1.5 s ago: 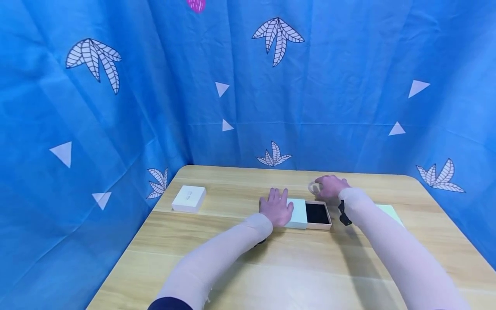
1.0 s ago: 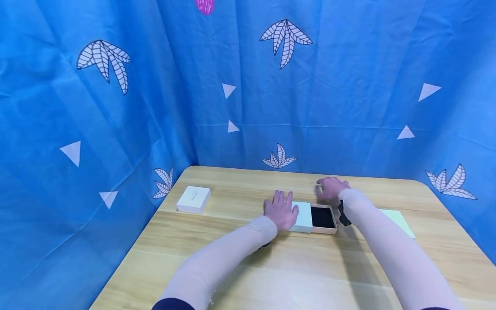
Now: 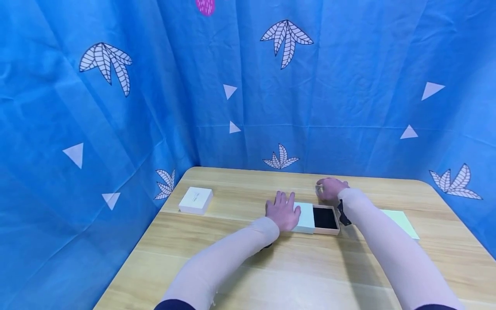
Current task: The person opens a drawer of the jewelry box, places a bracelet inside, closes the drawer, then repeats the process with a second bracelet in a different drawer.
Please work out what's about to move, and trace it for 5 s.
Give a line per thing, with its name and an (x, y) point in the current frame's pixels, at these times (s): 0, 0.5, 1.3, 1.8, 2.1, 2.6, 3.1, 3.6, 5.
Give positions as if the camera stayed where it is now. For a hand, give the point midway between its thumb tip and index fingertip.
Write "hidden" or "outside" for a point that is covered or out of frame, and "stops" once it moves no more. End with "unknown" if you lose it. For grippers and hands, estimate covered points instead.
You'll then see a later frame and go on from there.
pale bangle bracelet: (320, 189) (320, 190) (320, 190) (325, 189) (326, 191) (327, 197) (326, 205) (325, 211) (323, 216)
right hand: (315, 189) (315, 190) (315, 190) (319, 191) (320, 193) (321, 199) (319, 206) (318, 213) (316, 217)

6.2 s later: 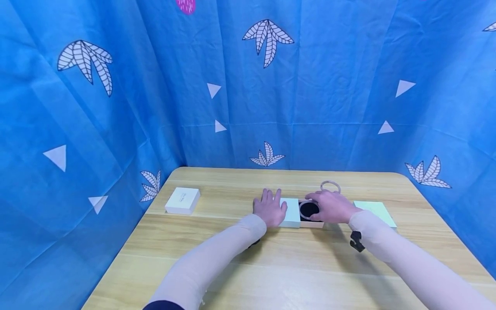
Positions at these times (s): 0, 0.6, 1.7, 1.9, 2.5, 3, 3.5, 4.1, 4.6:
right hand: (305, 209) (304, 210) (311, 209) (313, 211) stops

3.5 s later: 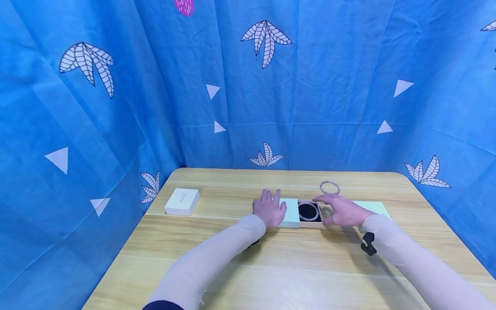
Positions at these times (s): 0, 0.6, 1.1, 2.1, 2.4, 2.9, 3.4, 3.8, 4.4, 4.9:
right hand: (316, 212) (316, 212) (313, 211) (304, 211) (302, 210) (301, 210) (300, 209) stops

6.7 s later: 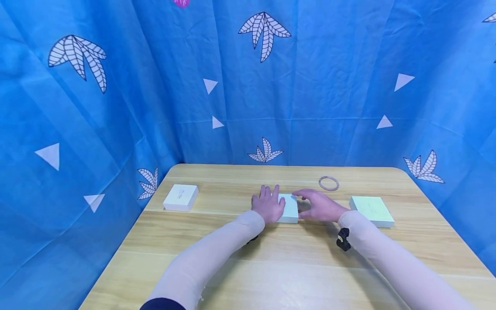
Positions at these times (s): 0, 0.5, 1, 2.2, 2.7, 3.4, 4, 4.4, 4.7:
right hand: (292, 206) (292, 205) (292, 206) (302, 207) (310, 207) (315, 208) (307, 205) (300, 205) (295, 204)

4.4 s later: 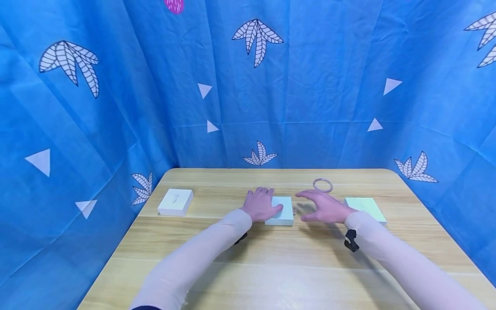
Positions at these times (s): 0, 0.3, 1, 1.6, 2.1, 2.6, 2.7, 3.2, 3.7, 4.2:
light blue jewelry box with sliding drawer: (280, 211) (280, 211) (279, 210) (280, 210) (290, 210) (306, 209) (309, 208) (321, 209) (327, 210) (332, 211)
left hand: (275, 198) (277, 202) (271, 208) (273, 208) (282, 207) (299, 207) (301, 208) (313, 209) (320, 210) (324, 210)
right hand: (295, 208) (290, 207) (282, 208) (282, 208) (292, 207) (308, 206) (311, 206) (323, 206) (331, 209) (335, 208)

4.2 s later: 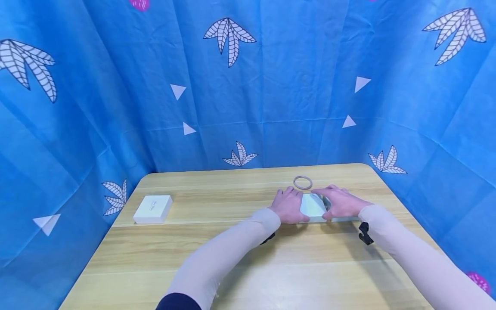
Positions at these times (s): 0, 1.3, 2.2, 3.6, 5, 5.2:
left hand: (304, 207) (307, 207) (307, 207) (310, 207) (289, 203) (282, 205)
right hand: (314, 205) (318, 205) (326, 205) (327, 204) (315, 195) (312, 194)

